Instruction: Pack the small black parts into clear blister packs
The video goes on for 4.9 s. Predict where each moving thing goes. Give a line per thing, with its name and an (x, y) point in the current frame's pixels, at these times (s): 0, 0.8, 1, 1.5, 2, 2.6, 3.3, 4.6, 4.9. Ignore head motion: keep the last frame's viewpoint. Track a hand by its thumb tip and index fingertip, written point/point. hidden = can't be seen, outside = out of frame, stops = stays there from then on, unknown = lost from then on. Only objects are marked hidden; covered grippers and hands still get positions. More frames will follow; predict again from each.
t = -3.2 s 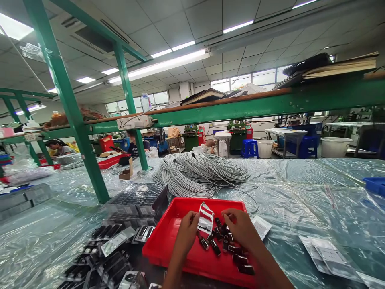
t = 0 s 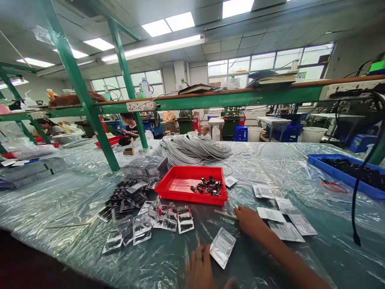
clear blister pack: (222, 246) (226, 248) (220, 249) (226, 249) (228, 247) (233, 246) (214, 219) (203, 183) (201, 181)
thin wooden stick: (226, 214) (228, 209) (232, 220) (238, 207) (247, 222) (243, 209) (226, 206) stops
left hand: (221, 273)/(209, 248) (223, 257)/(218, 242) (220, 255)/(219, 245) (231, 253)/(225, 240) (228, 254)/(224, 243) (236, 251)/(229, 238) (212, 213)/(212, 210) (203, 171)/(202, 177) (199, 169)/(200, 174)
right hand: (235, 217)/(237, 220) (214, 216)/(220, 233) (217, 229)/(227, 249) (223, 210)/(229, 226) (229, 225)/(239, 246) (229, 213)/(237, 230) (222, 213)/(221, 213) (210, 170)/(208, 176) (207, 173)/(209, 174)

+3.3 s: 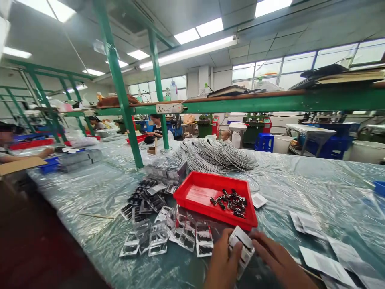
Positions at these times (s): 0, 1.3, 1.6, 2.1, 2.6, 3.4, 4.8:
clear blister pack: (241, 249) (226, 197) (223, 194) (230, 189) (228, 191) (230, 182) (195, 195)
left hand: (241, 242)/(239, 236) (227, 183)/(225, 190) (223, 180)/(222, 185) (228, 185)/(228, 190) (229, 188)/(229, 192) (227, 186)/(226, 192) (195, 202)/(192, 204)
right hand: (253, 244)/(251, 243) (236, 184)/(233, 190) (232, 187)/(233, 186) (231, 184)/(230, 193) (227, 189)/(230, 194) (231, 183)/(231, 192) (242, 190)/(241, 192)

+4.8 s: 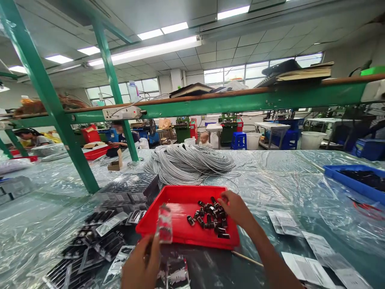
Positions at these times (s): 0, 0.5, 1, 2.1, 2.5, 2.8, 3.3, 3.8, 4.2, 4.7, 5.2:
clear blister pack: (164, 225) (158, 258) outside stops
clear blister pack: (301, 267) (314, 273) outside outside outside outside outside outside outside outside outside
thin wooden stick: (248, 258) hidden hidden outside outside outside (274, 283) (283, 277) (289, 273) (279, 282) outside
right hand: (222, 204)/(220, 206) (286, 284)/(271, 269) outside outside outside outside (243, 281)/outside unknown

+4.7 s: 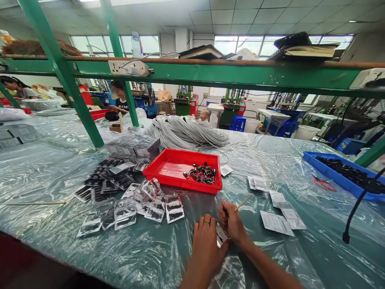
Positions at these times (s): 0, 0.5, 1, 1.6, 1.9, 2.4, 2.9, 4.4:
clear blister pack: (221, 234) (212, 225) (194, 188) (191, 168) (189, 163) (198, 161) (194, 164) (196, 159)
thin wooden stick: (242, 204) (232, 213) stops
left hand: (225, 240)/(218, 224) (214, 228)/(209, 215) (191, 176)/(191, 178) (195, 157)/(194, 163) (189, 154)/(190, 158) (195, 158)/(195, 162) stops
right hand: (222, 203)/(225, 219) (235, 214)/(237, 210) (195, 172)/(195, 180) (197, 159)/(196, 164) (201, 159)/(202, 158) (199, 157)/(198, 160) (198, 158)/(194, 164) (198, 158)/(199, 162)

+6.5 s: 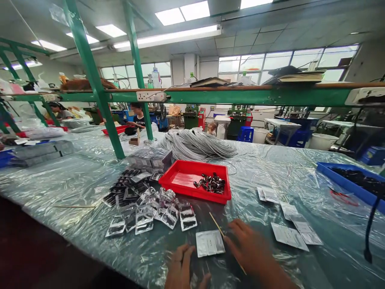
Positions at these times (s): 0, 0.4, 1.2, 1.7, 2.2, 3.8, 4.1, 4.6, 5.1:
clear blister pack: (210, 242) (211, 243) (212, 243) (214, 239) (216, 245) (225, 241) (214, 228) (200, 182) (207, 173)
thin wooden stick: (226, 241) (225, 240) (233, 208) (231, 220) (232, 209) (249, 214) (236, 217) hidden hidden
left hand: (204, 269)/(196, 247) (204, 262)/(202, 233) (221, 262)/(211, 234) (216, 256)/(211, 229) (221, 256)/(216, 237) (230, 251)/(224, 236) (217, 231)/(213, 221) (199, 173)/(200, 173) (212, 165)/(212, 170)
right hand: (224, 241)/(221, 235) (234, 256)/(234, 254) (215, 217)/(222, 230) (215, 229)/(224, 244) (217, 219)/(225, 232) (236, 218)/(243, 233) (236, 222)/(237, 216) (204, 170)/(201, 178) (212, 167)/(214, 171)

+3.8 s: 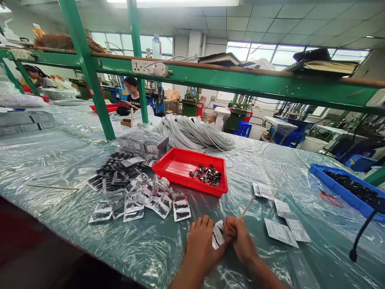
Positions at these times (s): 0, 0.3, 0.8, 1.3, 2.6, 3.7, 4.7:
clear blister pack: (218, 234) (208, 221) (199, 174) (205, 165) (210, 158) (211, 155) (210, 154)
thin wooden stick: (246, 210) (231, 211) hidden hidden hidden (219, 194) (219, 194)
left hand: (223, 244)/(217, 228) (211, 224)/(207, 214) (198, 163)/(199, 164) (212, 156)/(211, 162) (211, 156)/(209, 162) (208, 156)/(205, 163) (207, 160)/(206, 163)
right hand: (232, 213)/(238, 228) (232, 216)/(233, 210) (204, 161)/(199, 169) (211, 158)/(212, 163) (211, 158)/(211, 159) (213, 156)/(211, 165) (216, 155)/(212, 165)

